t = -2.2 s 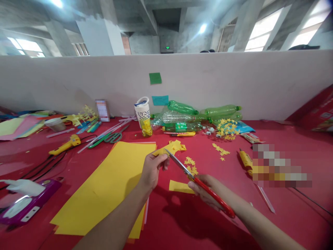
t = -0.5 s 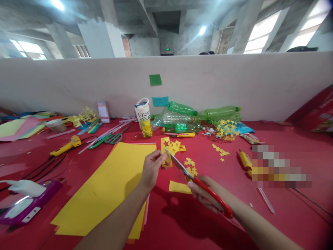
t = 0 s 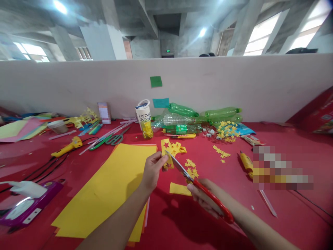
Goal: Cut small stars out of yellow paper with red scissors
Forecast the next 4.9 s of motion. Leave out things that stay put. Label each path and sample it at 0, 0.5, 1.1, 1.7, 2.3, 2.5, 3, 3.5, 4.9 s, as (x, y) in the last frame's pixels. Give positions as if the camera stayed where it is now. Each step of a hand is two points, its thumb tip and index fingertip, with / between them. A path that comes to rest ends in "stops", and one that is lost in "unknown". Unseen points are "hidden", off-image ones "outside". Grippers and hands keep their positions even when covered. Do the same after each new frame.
yellow paper strip with star cutouts: (167, 154) (166, 154) (170, 151) (166, 154) (168, 149) (166, 149) (157, 150) stops
left hand: (167, 156)/(169, 161) (167, 156)/(165, 163) (166, 154)/(166, 157) (165, 154)/(164, 159) (181, 167)/(178, 175) (164, 155)/(173, 165) (161, 152)/(165, 161) (164, 154)/(167, 166) (162, 155)/(163, 164)
right hand: (186, 184)/(196, 198) (188, 183)/(198, 195) (187, 182)/(198, 194) (186, 184)/(198, 195) (186, 181)/(197, 193) (183, 186)/(195, 196) (184, 192)/(196, 198) (186, 185)/(195, 197) (187, 186)/(199, 198)

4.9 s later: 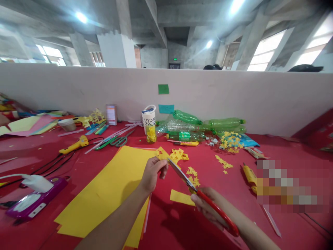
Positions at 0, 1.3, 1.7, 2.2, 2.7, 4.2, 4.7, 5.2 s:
left hand: (166, 160)/(167, 170) (169, 161)/(171, 172) (171, 161)/(172, 173) (171, 162)/(173, 174) (171, 161)/(173, 172) (166, 159)/(165, 164) stops

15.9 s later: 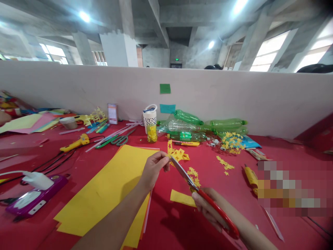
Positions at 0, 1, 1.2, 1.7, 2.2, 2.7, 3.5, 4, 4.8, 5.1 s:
red-handled scissors: (199, 192) (199, 193) (198, 192) (198, 193) (198, 193) (198, 193) (200, 187) (220, 168) (226, 167) (226, 166)
yellow paper strip with star cutouts: (171, 151) (172, 153) (171, 153) (170, 154) (171, 155) (175, 159) (176, 159) (195, 176) (192, 167) (194, 167)
left hand: (168, 158)/(169, 163) (167, 160)/(165, 164) (166, 159)/(165, 164) (168, 159)/(167, 167) (169, 160)/(167, 168) (169, 160)/(169, 168) (170, 161)/(170, 168) (187, 175)/(187, 183) (187, 177)/(187, 175) (195, 176)/(195, 163)
right hand: (190, 192)/(200, 208) (190, 195)/(202, 209) (191, 194)/(201, 209) (191, 194)/(198, 209) (190, 193)/(198, 208) (190, 194)/(198, 209) (188, 189)/(198, 197) (203, 175)/(210, 176) (206, 175)/(212, 173) (206, 173)/(211, 171)

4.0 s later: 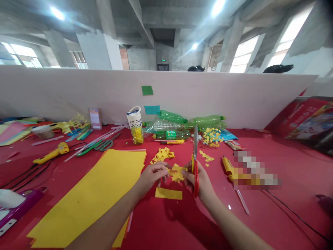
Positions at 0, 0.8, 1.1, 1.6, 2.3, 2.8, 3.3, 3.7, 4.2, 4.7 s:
red-handled scissors: (196, 161) (201, 159) (201, 158) (204, 156) (202, 157) (191, 162) (190, 162) (185, 165) (192, 161) (179, 178)
yellow paper strip with star cutouts: (176, 171) (174, 163) (175, 163) (163, 161) (168, 160) stops
plain yellow paper strip: (169, 194) (169, 194) (169, 194) (169, 194) (171, 194) (171, 192) (171, 194) (168, 183) (173, 178) (154, 170)
left hand: (168, 170)/(168, 178) (171, 173)/(171, 171) (173, 171)/(175, 159) (162, 164)/(166, 164) (170, 197)/(170, 188) (167, 193)/(170, 188) (169, 195)/(170, 193) (172, 182)/(168, 179) (180, 181)/(178, 179) (156, 161)/(155, 167)
right hand: (181, 168)/(189, 169) (184, 168)/(190, 166) (184, 166)/(190, 165) (188, 161)/(192, 163) (187, 163)/(192, 164) (181, 170)/(188, 171) (181, 170)/(188, 171) (176, 175)/(184, 172) (179, 171)/(187, 171) (172, 186)/(179, 187)

